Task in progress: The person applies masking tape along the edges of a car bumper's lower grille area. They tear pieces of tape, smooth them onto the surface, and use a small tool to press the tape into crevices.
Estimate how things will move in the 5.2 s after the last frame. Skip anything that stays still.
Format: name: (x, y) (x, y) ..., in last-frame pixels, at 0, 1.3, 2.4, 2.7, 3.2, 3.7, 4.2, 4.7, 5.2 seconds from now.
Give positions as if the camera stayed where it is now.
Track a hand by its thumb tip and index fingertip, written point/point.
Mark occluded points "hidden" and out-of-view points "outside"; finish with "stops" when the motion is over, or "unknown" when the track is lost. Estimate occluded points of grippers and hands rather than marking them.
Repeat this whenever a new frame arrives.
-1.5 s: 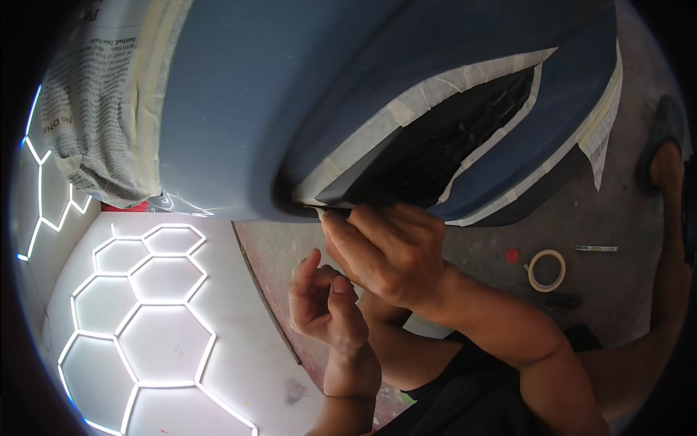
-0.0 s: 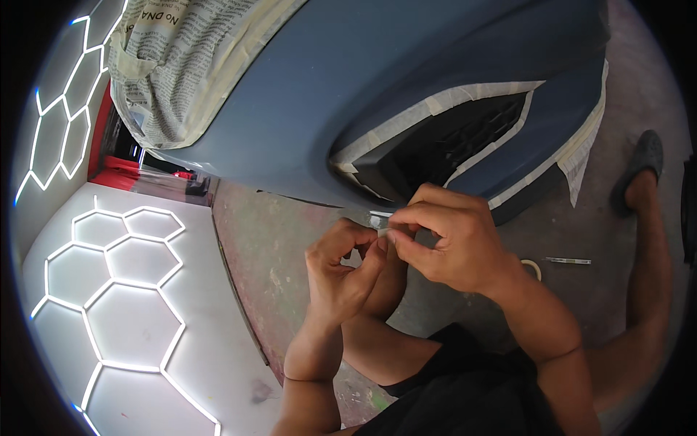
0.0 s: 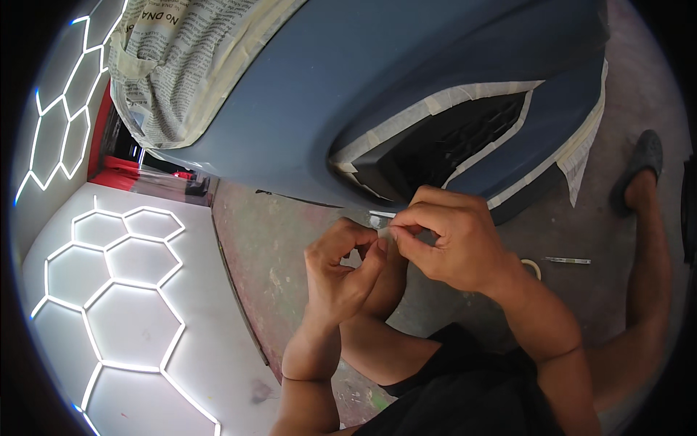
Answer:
small piece of masking tape: (383, 232) (346, 171) (345, 167) stops
left hand: (381, 242)/(376, 242) (337, 270)/(344, 265) (341, 256)/(329, 234) (339, 250)/(320, 220) (334, 254)/(317, 221) (333, 256)/(314, 225) (336, 264)/(319, 236) (337, 272)/(320, 246) (393, 237)/(348, 194)
right hand: (399, 231)/(399, 222) (346, 184)/(355, 183) (347, 186)/(348, 178) (350, 182)/(352, 175) (352, 180)/(358, 181) (351, 177)/(362, 181) (373, 189)/(353, 186) (390, 184)/(356, 167) (574, 168)/(562, 135)

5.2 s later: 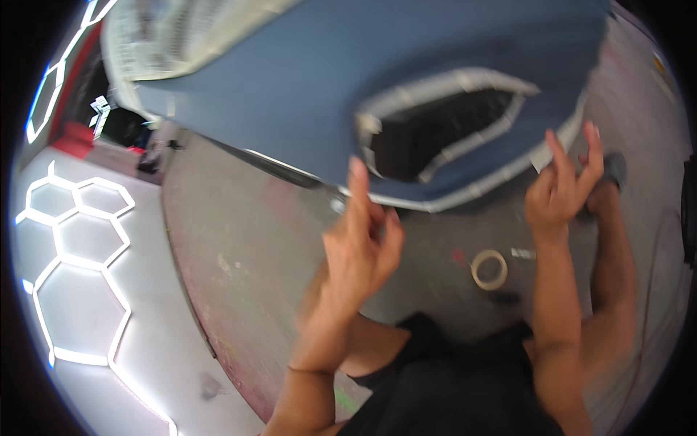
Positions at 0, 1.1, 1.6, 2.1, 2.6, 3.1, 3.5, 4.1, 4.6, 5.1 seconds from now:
slim metal utility knife: (526, 254) (482, 217) (376, 159) (356, 156) (366, 165) (367, 170) (363, 166) (354, 165) (365, 154) (375, 158)
left hand: (384, 213)/(348, 160) (329, 255)/(325, 240) (337, 264)/(328, 248) (330, 270)/(321, 249) (332, 268)/(322, 251) (332, 269)/(323, 249) (331, 270)/(323, 249) (335, 268)/(325, 248) (337, 266)/(325, 247) (332, 267)/(317, 252)
right hand: (557, 164)/(552, 133) (471, 231)/(479, 214) (387, 199)/(389, 161) (372, 198)/(366, 162) (376, 204)/(375, 167) (376, 210)/(377, 169) (372, 208)/(369, 164) (361, 212)/(364, 164) (372, 195)/(368, 159) (383, 194)/(376, 165)

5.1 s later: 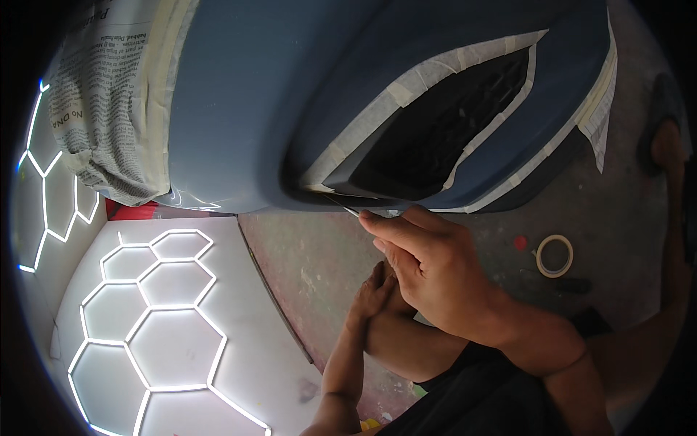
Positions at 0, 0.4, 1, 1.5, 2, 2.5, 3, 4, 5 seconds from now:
slim metal utility knife: (355, 213) (355, 214) (350, 217) (347, 219) (340, 212) (341, 217) (366, 194) (330, 184) (510, 187)
right hand: (384, 239)/(364, 214) (390, 239)/(371, 212) (382, 246)/(360, 215) (380, 251)/(356, 218) (367, 248)/(348, 211) (371, 252)/(350, 215) (423, 198)/(406, 188) (404, 184)/(420, 191) (567, 195)/(532, 181)

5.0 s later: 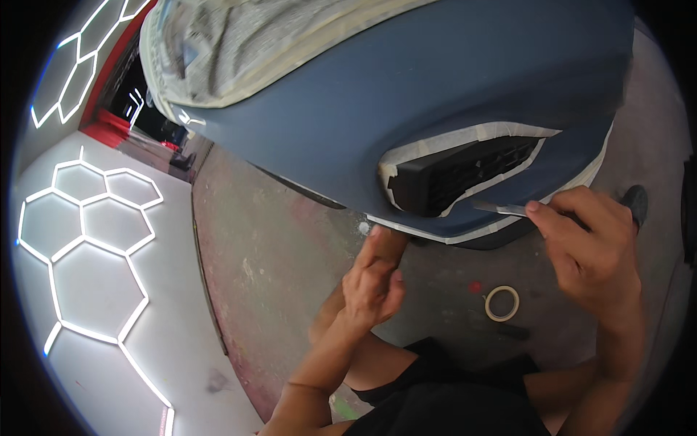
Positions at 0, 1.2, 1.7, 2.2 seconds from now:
slim metal utility knife: (521, 210) hidden hidden (627, 400)
left hand: (393, 267)/(385, 255) (406, 229)/(410, 224) (418, 254)/(420, 237) (436, 273)/(433, 260)

